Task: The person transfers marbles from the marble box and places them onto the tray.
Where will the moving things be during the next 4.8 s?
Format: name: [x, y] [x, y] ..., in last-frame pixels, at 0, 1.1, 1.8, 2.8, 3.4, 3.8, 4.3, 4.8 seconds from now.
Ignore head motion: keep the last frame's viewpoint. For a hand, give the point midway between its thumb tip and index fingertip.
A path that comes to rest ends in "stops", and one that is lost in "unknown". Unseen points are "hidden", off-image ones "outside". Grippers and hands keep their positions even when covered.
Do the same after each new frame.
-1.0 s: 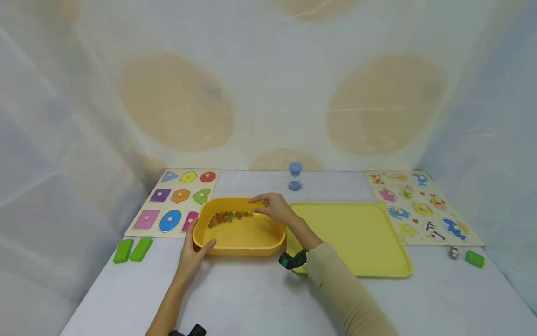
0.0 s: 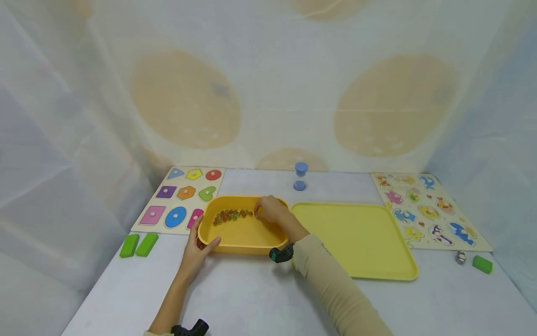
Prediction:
green glass marble: [256, 214] [336, 223] [352, 208] stops
red glass marble: [250, 214] [250, 214] [250, 214] [260, 201] [344, 225] [343, 220] [342, 209] [342, 209]
right hand: [256, 214] [334, 221] [249, 204] [262, 203] [342, 223] [327, 209] [253, 200] [248, 211]

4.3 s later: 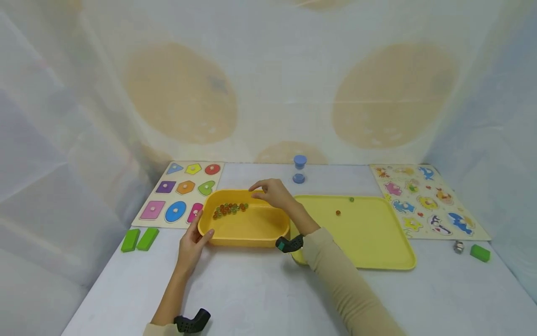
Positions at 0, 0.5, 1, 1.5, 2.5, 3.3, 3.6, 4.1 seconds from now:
green glass marble: hidden [246, 206] [248, 207] [306, 196] [335, 200] stops
right hand: [253, 194] [247, 205] [249, 206] [305, 196] [270, 191] [249, 207] stops

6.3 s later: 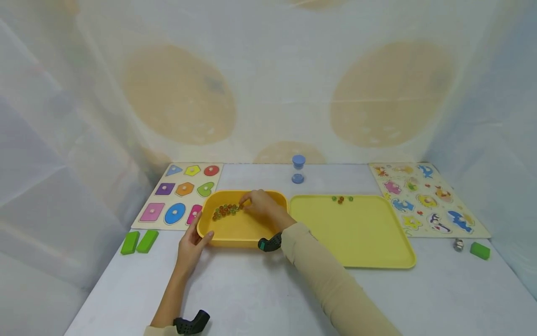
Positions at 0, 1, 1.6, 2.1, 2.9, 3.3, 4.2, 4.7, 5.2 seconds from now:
green glass marble: [241, 206] [327, 204] [322, 201] [317, 198] stops
green glass marble: hidden [244, 206] [244, 206] [244, 206] [245, 203] [284, 193] [318, 197] [336, 199] [336, 199]
right hand: [243, 207] [326, 207] [297, 194] [244, 200] [246, 203] [286, 194] [299, 192] [236, 203] [235, 214]

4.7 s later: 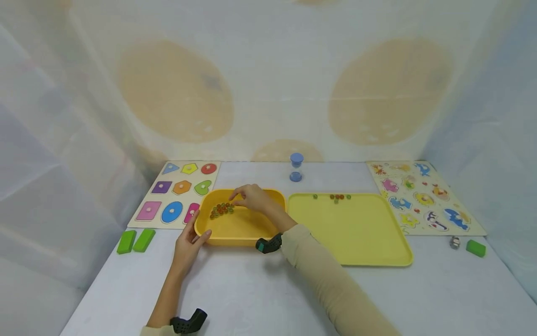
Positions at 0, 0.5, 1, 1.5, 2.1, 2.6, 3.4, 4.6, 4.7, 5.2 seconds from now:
green glass marble: [232, 210] [231, 211] [254, 196] [332, 212] [334, 210] stops
amber glass marble: hidden hidden hidden [232, 205] [232, 205] [232, 205] [234, 206] hidden hidden [335, 208]
right hand: [234, 202] [233, 212] [255, 197] [332, 211] [295, 192] [236, 198] [235, 208] [306, 200] [287, 196] [219, 210]

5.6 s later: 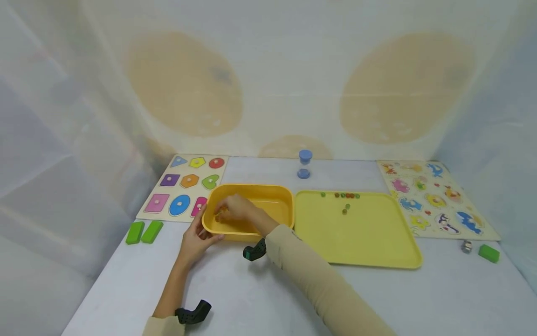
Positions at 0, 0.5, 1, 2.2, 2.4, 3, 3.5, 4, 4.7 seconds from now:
green glass marble: [217, 217] [231, 204] [328, 206] hidden hidden hidden hidden hidden hidden
amber glass marble: hidden hidden hidden [233, 204] [233, 205] [255, 196] [340, 210] hidden hidden
right hand: [218, 216] [234, 205] [327, 206] [232, 202] [232, 206] [257, 197] [338, 209] [319, 195] [237, 200]

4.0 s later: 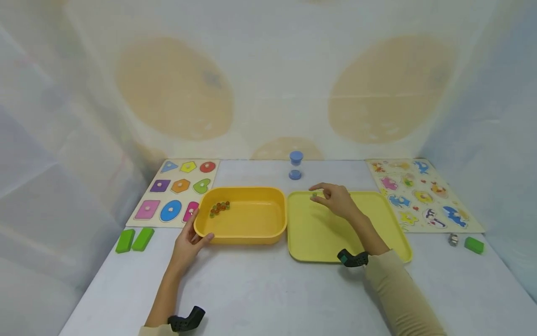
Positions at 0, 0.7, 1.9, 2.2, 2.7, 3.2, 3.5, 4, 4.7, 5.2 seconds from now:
green glass marble: [228, 203] [228, 203] [313, 201] [330, 213] [337, 209] [337, 209] [337, 209] hidden hidden hidden
red glass marble: hidden hidden [227, 203] [227, 203] [227, 203] [227, 203] [232, 204] [286, 190] [314, 197] [333, 202]
right hand: [310, 195] [229, 203] [312, 201] [329, 211] [258, 192] [228, 203] [232, 207] [286, 191] [322, 200] [239, 192]

